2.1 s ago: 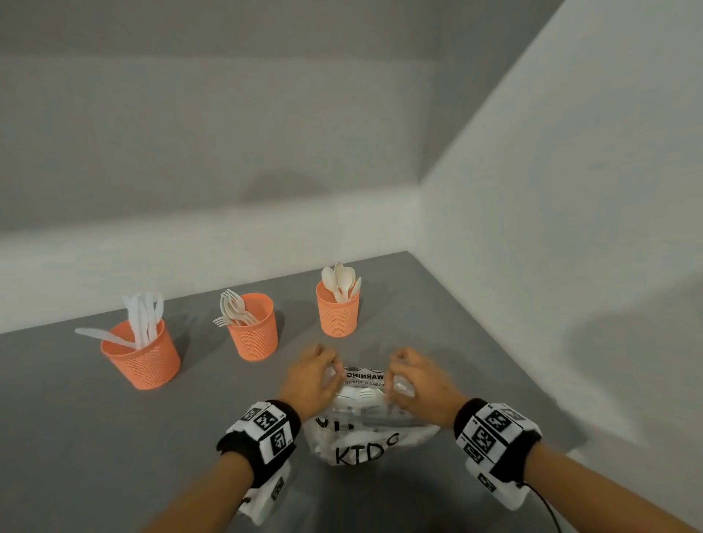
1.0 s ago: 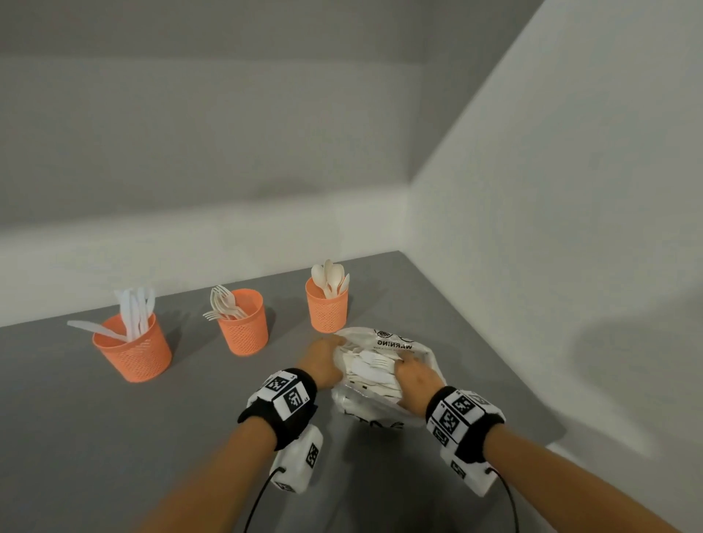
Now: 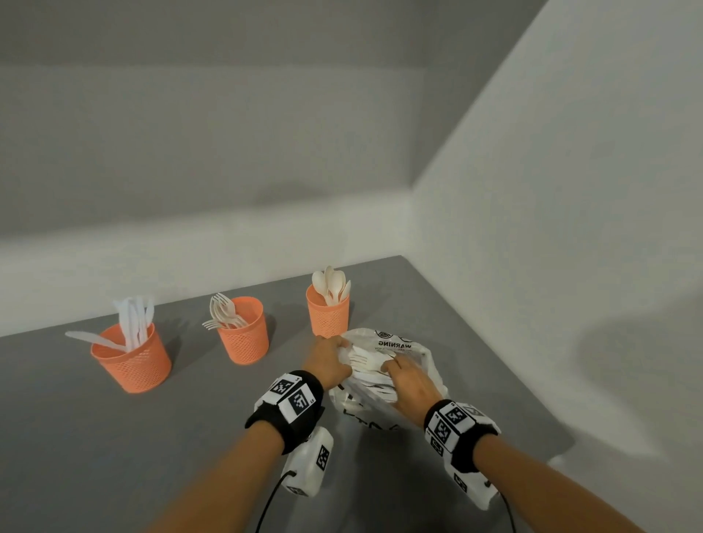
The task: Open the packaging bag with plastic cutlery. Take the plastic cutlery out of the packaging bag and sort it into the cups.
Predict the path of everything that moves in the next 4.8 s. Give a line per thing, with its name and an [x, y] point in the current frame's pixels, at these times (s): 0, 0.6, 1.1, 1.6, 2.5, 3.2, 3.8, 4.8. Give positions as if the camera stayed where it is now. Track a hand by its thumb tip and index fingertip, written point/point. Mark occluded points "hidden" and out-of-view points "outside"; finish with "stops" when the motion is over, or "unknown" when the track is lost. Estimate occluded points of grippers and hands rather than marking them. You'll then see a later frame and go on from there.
printed plastic packaging bag: [384, 379] [387, 382] [386, 374] [382, 379] [390, 386] [372, 369] stops
bunch of white plastic cutlery: [372, 373] [375, 375] [372, 366] [373, 371] [385, 349] [360, 305] [212, 318] [203, 326]
left hand: [347, 370]/[347, 343] [350, 372]/[349, 344] [348, 363]/[351, 338] [343, 363]/[336, 336] [347, 370]/[345, 338] [311, 351]/[336, 363] [201, 345]/[219, 359] [219, 355]/[220, 370]
right hand: [378, 392]/[381, 366] [380, 399]/[383, 371] [386, 382]/[386, 366] [382, 387]/[387, 371] [384, 382]/[387, 353] [333, 298]/[337, 297] [170, 348]/[176, 338] [175, 336]/[161, 349]

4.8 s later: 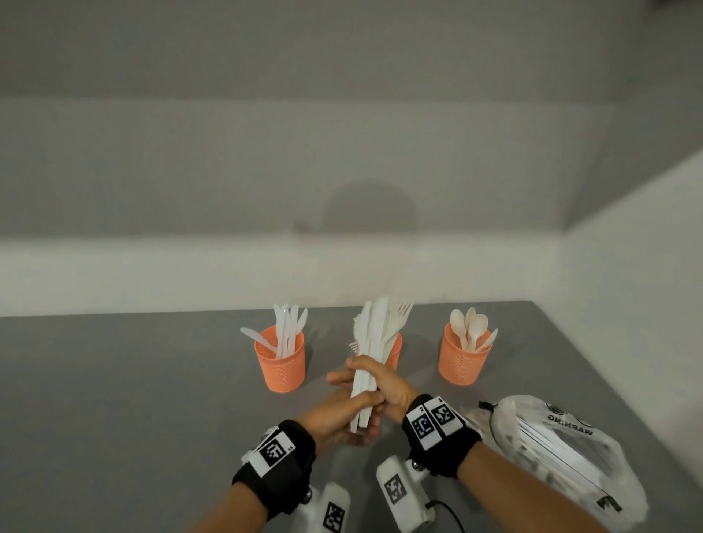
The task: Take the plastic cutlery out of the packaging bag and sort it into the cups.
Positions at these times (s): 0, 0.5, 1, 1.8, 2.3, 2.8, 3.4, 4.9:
bunch of white plastic cutlery: [371, 357] [378, 358] [371, 366] [374, 360] [372, 370] [364, 364] [391, 357] [389, 376]
white plastic knife: hidden [358, 341] [355, 376] [336, 364] [337, 371] [339, 357] [255, 287] [260, 344]
left hand: [386, 391]/[384, 406] [365, 337]/[355, 347] [349, 349]/[354, 359] [342, 336]/[355, 349] [367, 331]/[358, 360] [378, 336]/[371, 332] [263, 262]/[266, 292] [359, 324]/[357, 326]
right hand: [344, 361]/[333, 372] [347, 375]/[356, 364] [354, 360]/[346, 358] [358, 351]/[350, 366] [352, 360]/[364, 377] [348, 376]/[342, 365] [366, 346]/[371, 355] [375, 352]/[362, 369]

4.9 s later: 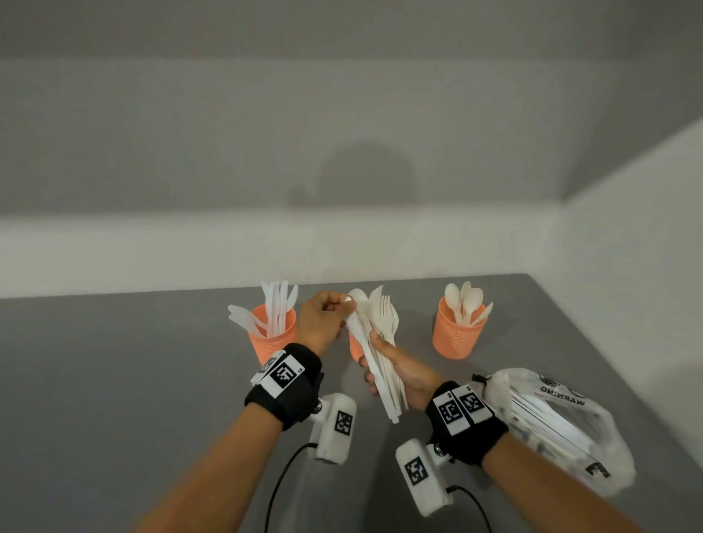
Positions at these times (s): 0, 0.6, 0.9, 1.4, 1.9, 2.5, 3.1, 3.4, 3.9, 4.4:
bunch of white plastic cutlery: [382, 352] [381, 336] [391, 326] [394, 327] [374, 328] [406, 354] [406, 355] [402, 350] [401, 334] [402, 347]
white plastic knife: [369, 354] [336, 318] [257, 269] hidden hidden hidden hidden hidden hidden hidden
bunch of white plastic forks: hidden hidden hidden hidden hidden hidden hidden [378, 350] [367, 343] [342, 334]
left hand: [351, 300]/[348, 302] [320, 296]/[314, 300] [249, 253]/[233, 231] [267, 308]/[260, 291] [398, 317]/[390, 317] [391, 306]/[397, 332] [390, 330]/[400, 338] [362, 314]/[377, 327] [395, 317]/[393, 324] [346, 294]/[354, 311]
right hand: [368, 329]/[355, 345] [364, 328]/[359, 335] [364, 318]/[368, 333] [369, 323]/[372, 334] [355, 344]/[361, 330] [378, 346]/[378, 354] [382, 345]/[372, 351] [380, 340]/[369, 360] [384, 329]/[382, 339] [386, 328]/[383, 350]

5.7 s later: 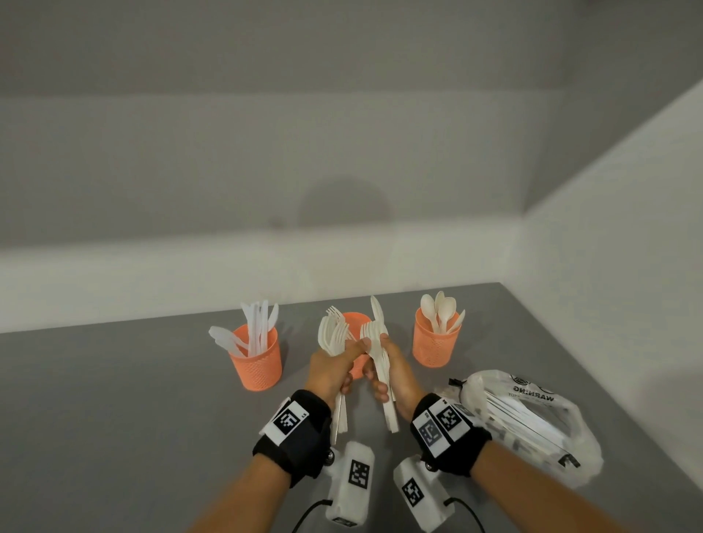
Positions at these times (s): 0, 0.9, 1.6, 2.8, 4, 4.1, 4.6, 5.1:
bunch of white plastic cutlery: [381, 363] [363, 362] [363, 367] [464, 279] hidden hidden [449, 320] [449, 320]
bunch of white plastic forks: [336, 368] [331, 371] [308, 353] [344, 282] hidden hidden [341, 325] [341, 325]
left hand: [367, 339]/[358, 354] [353, 344]/[355, 354] [334, 319]/[333, 336] [360, 265]/[354, 271] [355, 316]/[364, 286] [368, 309]/[365, 297] [410, 284]/[388, 258] [493, 405]/[490, 396]
right hand: [382, 333]/[360, 360] [364, 338]/[344, 368] [348, 361]/[337, 357] [448, 268]/[454, 278] [416, 292]/[427, 280] [413, 294]/[428, 283] [443, 282]/[445, 284] [516, 431]/[509, 420]

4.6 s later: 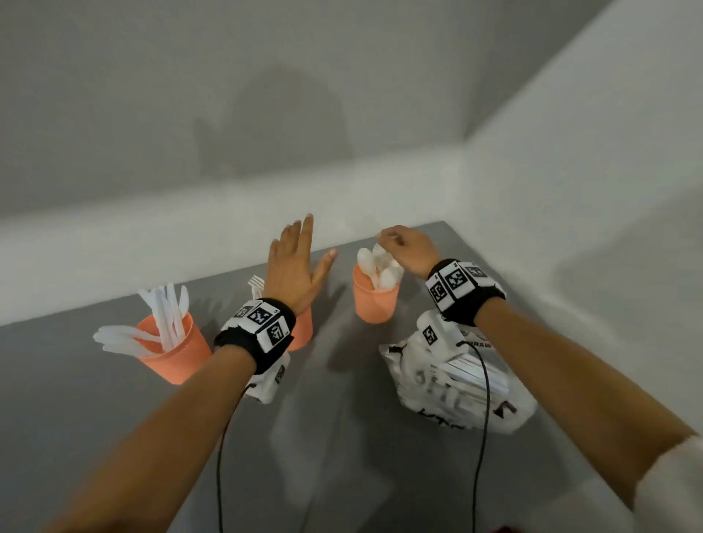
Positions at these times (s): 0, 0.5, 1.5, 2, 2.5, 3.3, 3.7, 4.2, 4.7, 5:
printed plastic packaging bag: [459, 379] [460, 383] [467, 372] [487, 373] [498, 387] [504, 378] stops
second bunch of white plastic cutlery: hidden hidden [449, 357] [482, 349] [511, 323] [335, 312] [288, 329] [273, 323] [266, 351] [276, 349]
left hand: [334, 248]/[308, 216] [434, 362]/[432, 351] [420, 351]/[430, 325] [435, 340]/[446, 315] [465, 349]/[459, 321] [311, 321]/[348, 329] [318, 373]/[305, 379] [287, 374]/[289, 384] [234, 312]/[227, 306] [221, 309]/[218, 312]
right hand: [376, 238]/[380, 237] [458, 383]/[451, 371] [454, 371]/[456, 361] [480, 357]/[479, 343] [497, 352]/[499, 337] [306, 324]/[313, 315] [256, 341]/[255, 341] [247, 341]/[236, 336] [233, 362]/[242, 364] [243, 358]/[255, 364]

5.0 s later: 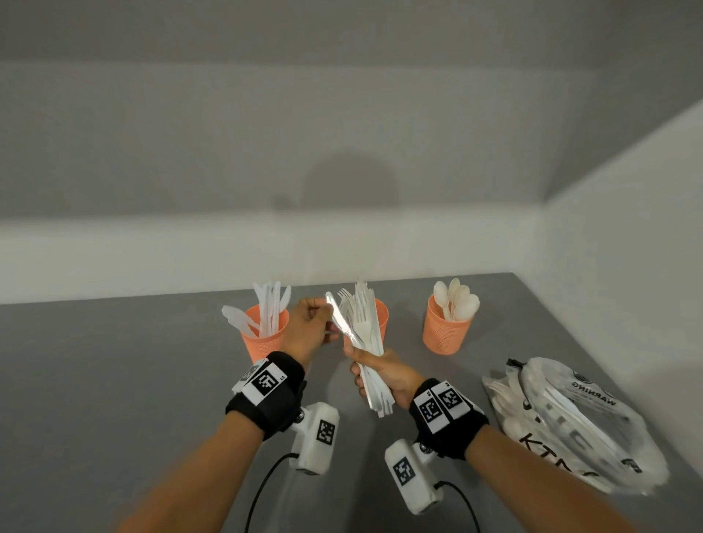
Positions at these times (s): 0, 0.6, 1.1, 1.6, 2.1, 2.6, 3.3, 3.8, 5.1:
second bunch of white plastic cutlery: [368, 347] [371, 341] [361, 351] [357, 348] [364, 347] [374, 344] [376, 346] [370, 342] [362, 334]
few white plastic knives: [349, 332] [326, 320] [324, 352] [338, 332] [318, 343] [310, 330] [312, 340] [319, 340] [271, 295]
left hand: [329, 305]/[329, 305] [310, 298]/[313, 299] [365, 327]/[356, 348] [371, 321]/[364, 321] [343, 314]/[340, 312] [317, 301]/[317, 300] [339, 313]/[335, 325] [325, 316]/[337, 329] [291, 259]/[300, 259]
right hand: [341, 348]/[349, 356] [349, 327]/[346, 342] [339, 359]/[336, 364] [332, 368]/[334, 369] [340, 342]/[342, 350] [352, 335]/[348, 352] [360, 331]/[353, 342] [348, 339]/[340, 349] [342, 337]/[350, 345]

